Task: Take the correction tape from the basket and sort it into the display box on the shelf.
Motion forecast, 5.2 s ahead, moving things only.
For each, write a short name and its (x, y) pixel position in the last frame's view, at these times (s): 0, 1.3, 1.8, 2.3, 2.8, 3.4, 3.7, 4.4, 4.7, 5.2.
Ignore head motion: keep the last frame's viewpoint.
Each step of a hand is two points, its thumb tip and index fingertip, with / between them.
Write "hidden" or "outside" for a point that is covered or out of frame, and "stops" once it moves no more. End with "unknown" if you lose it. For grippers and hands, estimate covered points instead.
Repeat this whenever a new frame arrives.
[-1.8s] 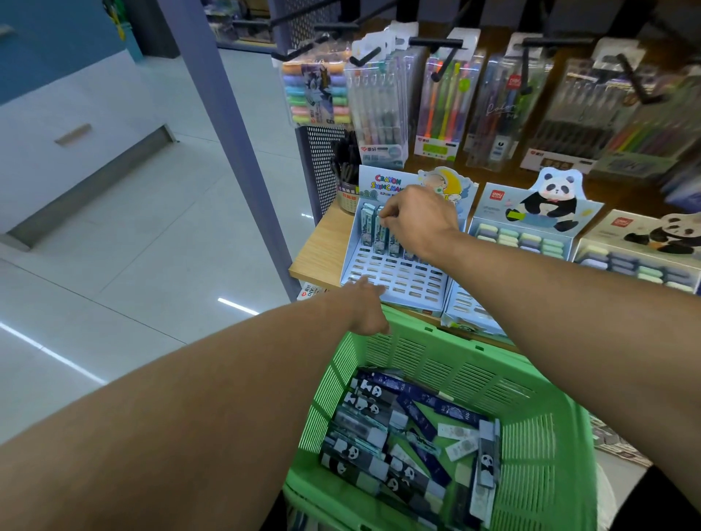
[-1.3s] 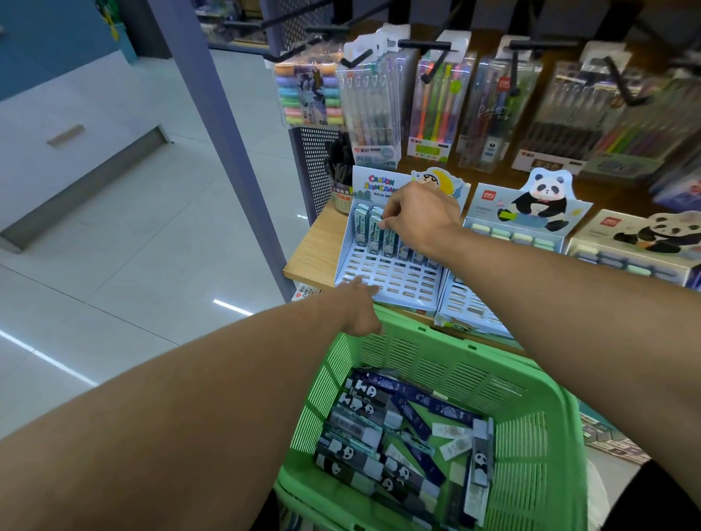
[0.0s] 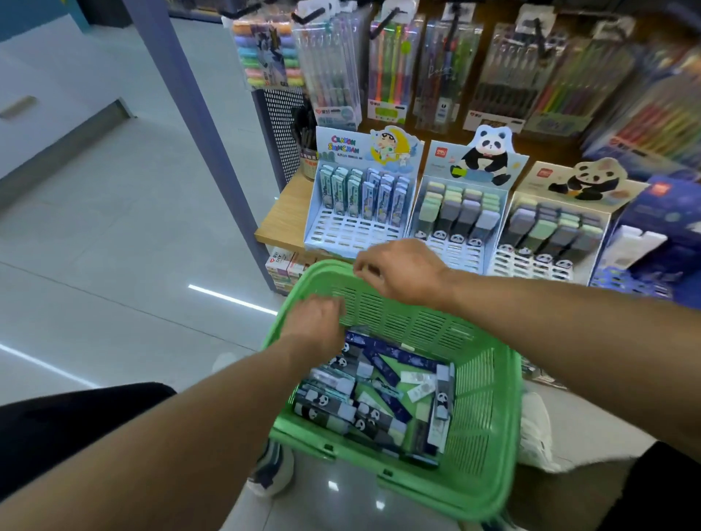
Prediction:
grey and lilac panda pack: hidden hidden hidden hidden (345, 319) (430, 212) (435, 184) (459, 216) (450, 221) (447, 221)
teal correction tape pack: hidden hidden hidden hidden hidden (445, 272) (419, 238) (380, 265) (378, 266) (388, 262)
grey and lilac panda pack: hidden hidden hidden hidden hidden (423, 252) (398, 221) (385, 249) (382, 251) (391, 245)
left hand: (333, 327)/(339, 314) (317, 419)/(324, 405) (314, 423)/(323, 411) (320, 415)/(326, 403) (335, 301)/(362, 330) (434, 200)/(450, 210) (408, 180)/(425, 188) (437, 225)/(419, 231) (439, 204)/(414, 227) (428, 189)/(415, 219)
right hand: (358, 273)/(357, 271) (334, 395)/(325, 366) (330, 404)/(331, 370) (342, 392)/(339, 374) (341, 348)/(340, 347) (434, 241)/(429, 253) (443, 196)/(441, 213) (458, 205)/(462, 198) (454, 208)/(458, 203) (463, 204)/(451, 201)

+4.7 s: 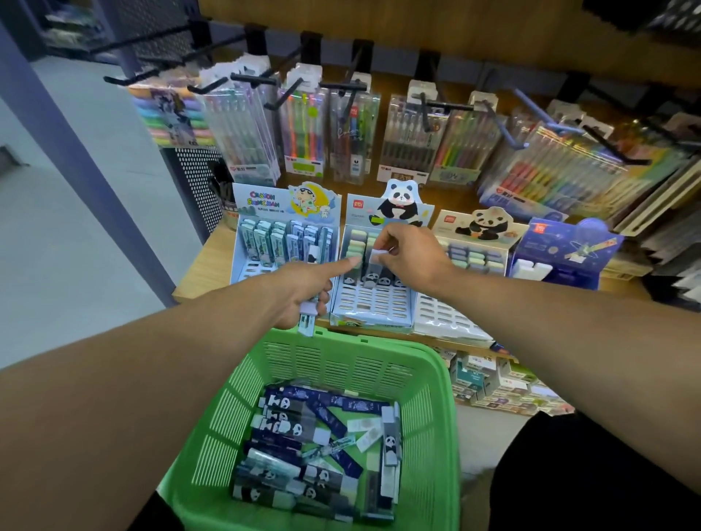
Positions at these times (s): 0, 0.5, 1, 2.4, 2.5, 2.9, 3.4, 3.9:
teal correction tape pack: (307, 322) (316, 316) (318, 284) (313, 254) (306, 251) (257, 248) (249, 248) (259, 248)
grey and lilac panda pack: (309, 305) (317, 299) (311, 304) (273, 308) (275, 307) (252, 313) (248, 315) (242, 315)
teal correction tape pack: hidden hidden hidden (279, 329) (282, 328) (256, 334) (251, 336) (244, 336)
left hand: (359, 256)/(340, 278) (347, 242)/(339, 270) (333, 252)/(337, 257) (265, 280)/(265, 277) (263, 283)/(259, 274) (246, 287)/(241, 280) stops
right hand: (376, 255)/(379, 250) (384, 250)/(373, 247) (365, 241)/(364, 236) (316, 235)/(321, 228) (307, 236)/(311, 230) (260, 240)/(262, 236) (250, 238)/(248, 238) (270, 231)/(265, 241)

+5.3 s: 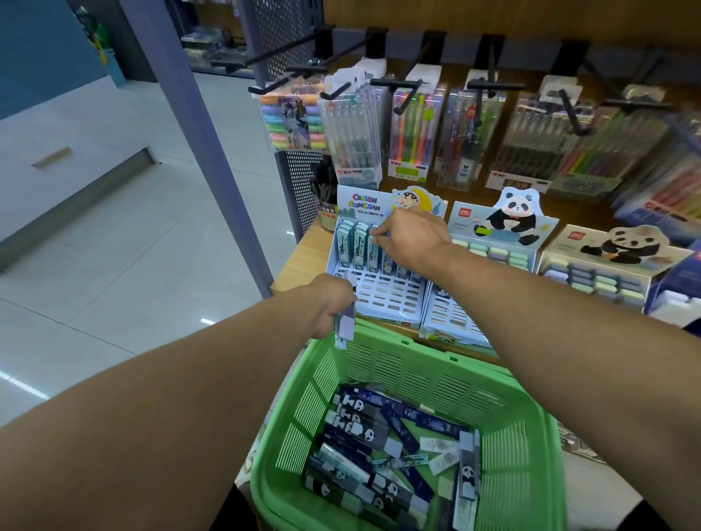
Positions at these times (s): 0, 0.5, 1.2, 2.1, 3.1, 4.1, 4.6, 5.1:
grey and lilac panda pack: (346, 322) (337, 328) (337, 340) hidden hidden hidden hidden hidden
teal correction tape pack: (340, 340) (328, 345) (326, 353) hidden hidden hidden hidden hidden
left hand: (352, 297)/(349, 293) (345, 306)/(342, 297) (347, 324)/(346, 318) (355, 326)/(346, 295) (352, 314)/(347, 296) (351, 307)/(344, 293) (353, 305)/(346, 290) (355, 298)/(346, 284)
right hand: (378, 232)/(376, 235) (380, 230)/(384, 236) (392, 230)/(391, 236) (380, 225)/(396, 233) (379, 235)/(361, 235) (363, 228)/(367, 230) (379, 237)/(383, 237) (370, 230)/(383, 231)

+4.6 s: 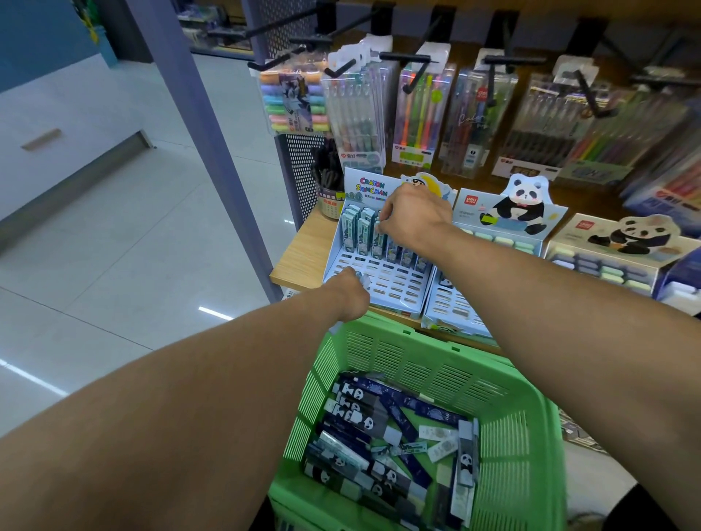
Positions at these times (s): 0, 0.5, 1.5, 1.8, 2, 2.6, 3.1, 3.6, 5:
grey and lilac panda pack: hidden hidden (520, 265) (559, 270) (537, 284) (507, 280) (496, 287) (496, 287) hidden
teal correction tape pack: hidden hidden (489, 303) (461, 317) (466, 308) (444, 235) (454, 249) (424, 254) (350, 236)
left hand: (355, 294)/(347, 279) (357, 287)/(347, 273) (487, 270)/(502, 269) (457, 303)/(445, 276) (468, 299)/(463, 278) (453, 267)/(453, 287) (441, 276)/(448, 284) (406, 286)/(389, 278) (370, 331)/(365, 282)
right hand: (382, 225)/(385, 225) (373, 217)/(386, 218) (538, 303)/(537, 286) (583, 265)/(595, 255) (543, 276)/(549, 265) (517, 268)/(515, 266) (496, 243)/(487, 223) (440, 250)/(441, 248) (351, 218)/(350, 217)

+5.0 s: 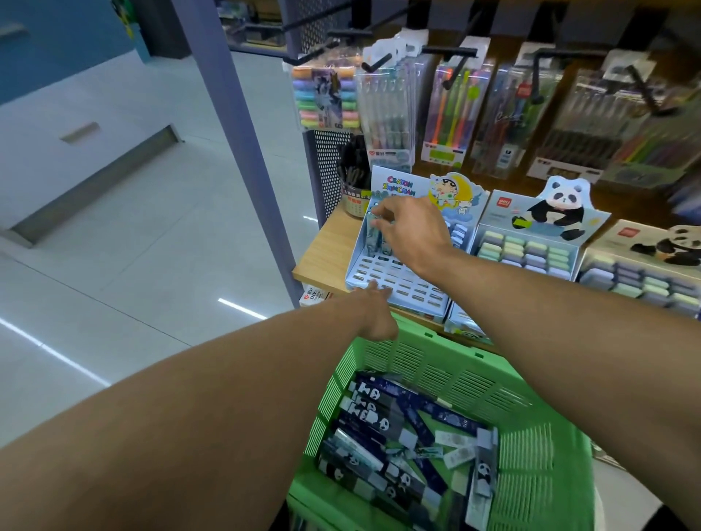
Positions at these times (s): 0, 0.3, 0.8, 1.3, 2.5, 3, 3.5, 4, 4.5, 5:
teal correction tape pack: (375, 235) (372, 233) (366, 231) (369, 237) (362, 236) (368, 235) (371, 235) (372, 235) (360, 238) (376, 235)
right hand: (377, 217)/(376, 216) (386, 221)/(380, 227) (371, 210)/(364, 211) (369, 222)/(363, 219) (379, 219)/(364, 221) (375, 220)/(366, 223) (374, 224)/(368, 221) (378, 219)/(372, 218) (372, 223)/(359, 223) (384, 220)/(382, 217)

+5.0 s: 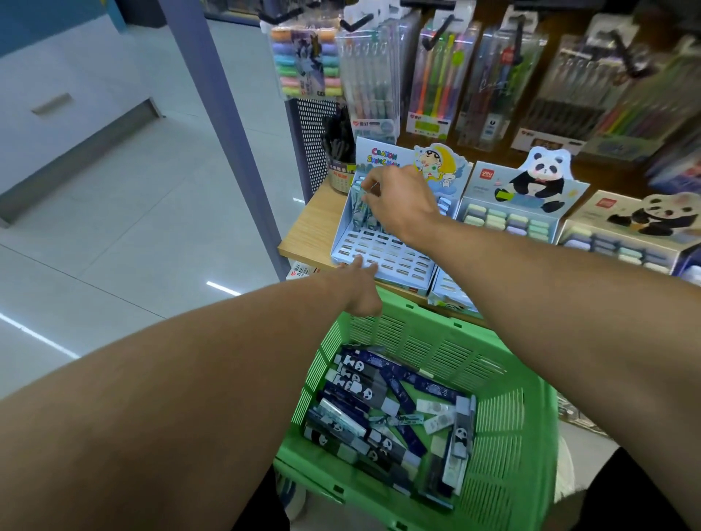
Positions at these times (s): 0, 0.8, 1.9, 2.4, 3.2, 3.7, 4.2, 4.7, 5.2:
left hand: (376, 309)/(375, 259) (376, 306)/(376, 259) (378, 307)/(374, 260) (378, 310)/(375, 261) (375, 303)/(372, 256) (356, 407)/(355, 394) (324, 418)/(328, 404) (322, 421)/(317, 413) (313, 422)/(312, 409)
right hand: (368, 193)/(367, 190) (363, 194)/(355, 194) (351, 182)/(348, 180) (368, 199)/(362, 193) (366, 200)/(359, 177) (414, 393)/(413, 390) (333, 446)/(341, 403) (329, 440)/(338, 398) (344, 432)/(342, 396)

